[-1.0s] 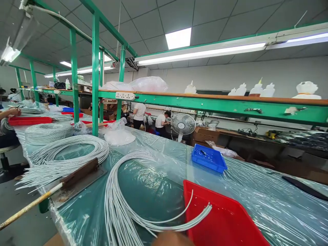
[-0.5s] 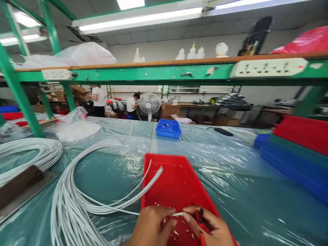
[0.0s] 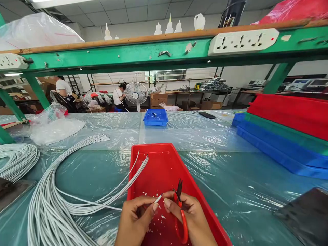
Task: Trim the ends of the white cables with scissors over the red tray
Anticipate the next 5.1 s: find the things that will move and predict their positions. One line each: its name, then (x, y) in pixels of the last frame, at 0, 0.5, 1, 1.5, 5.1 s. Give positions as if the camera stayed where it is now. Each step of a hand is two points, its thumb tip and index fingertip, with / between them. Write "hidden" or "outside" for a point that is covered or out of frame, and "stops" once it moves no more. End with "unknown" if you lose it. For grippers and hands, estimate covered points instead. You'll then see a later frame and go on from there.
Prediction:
red-handled scissors: (180, 210) (179, 215) (182, 212) (187, 211) hidden
single white cable: (114, 208) (116, 206) (118, 208) (118, 208) (112, 174)
left hand: (158, 203)/(159, 202) (158, 210)/(164, 205) (156, 214)/(167, 207) (157, 210)/(165, 207) (141, 195)/(148, 205)
right hand: (163, 200)/(161, 198) (162, 206)/(162, 204) (165, 207)/(170, 210) (169, 201)/(169, 201) unknown

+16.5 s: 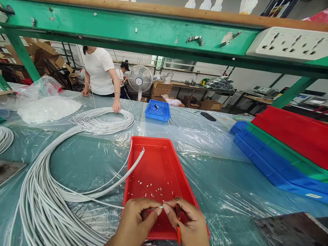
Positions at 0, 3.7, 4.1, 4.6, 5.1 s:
red-handled scissors: (178, 220) (169, 215) (167, 215) (166, 215) (169, 214)
single white cable: (112, 206) (119, 195) (117, 199) (117, 200) (119, 197)
left hand: (160, 209)/(166, 211) (146, 203)/(151, 201) (147, 207)/(153, 203) (147, 208)/(154, 203) (148, 201)/(151, 200)
right hand: (164, 205)/(165, 211) (158, 210)/(159, 210) (160, 209)/(159, 209) (161, 208)/(159, 210) (162, 213)/(160, 214)

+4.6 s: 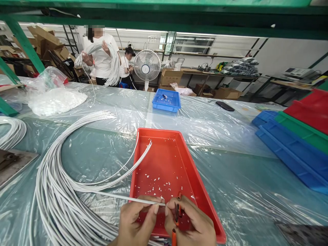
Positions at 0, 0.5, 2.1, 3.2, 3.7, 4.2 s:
red-handled scissors: (176, 217) (181, 216) hidden (179, 221) (176, 218) (184, 217)
single white cable: (122, 197) (123, 194) (127, 186) (130, 177) (130, 176) (130, 169)
left hand: (155, 207)/(162, 204) (156, 201)/(159, 200) (158, 194)/(161, 206) (162, 196)/(166, 212) (162, 196)/(170, 211) (158, 190)/(165, 203)

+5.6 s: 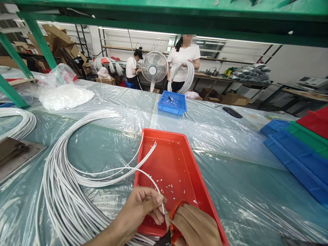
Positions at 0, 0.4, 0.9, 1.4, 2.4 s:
red-handled scissors: (172, 227) (190, 215) (180, 219) (177, 220) hidden
right hand: (181, 220)/(168, 225) (179, 206)/(179, 206) (170, 212)/(184, 226) (167, 214)/(183, 229) unknown

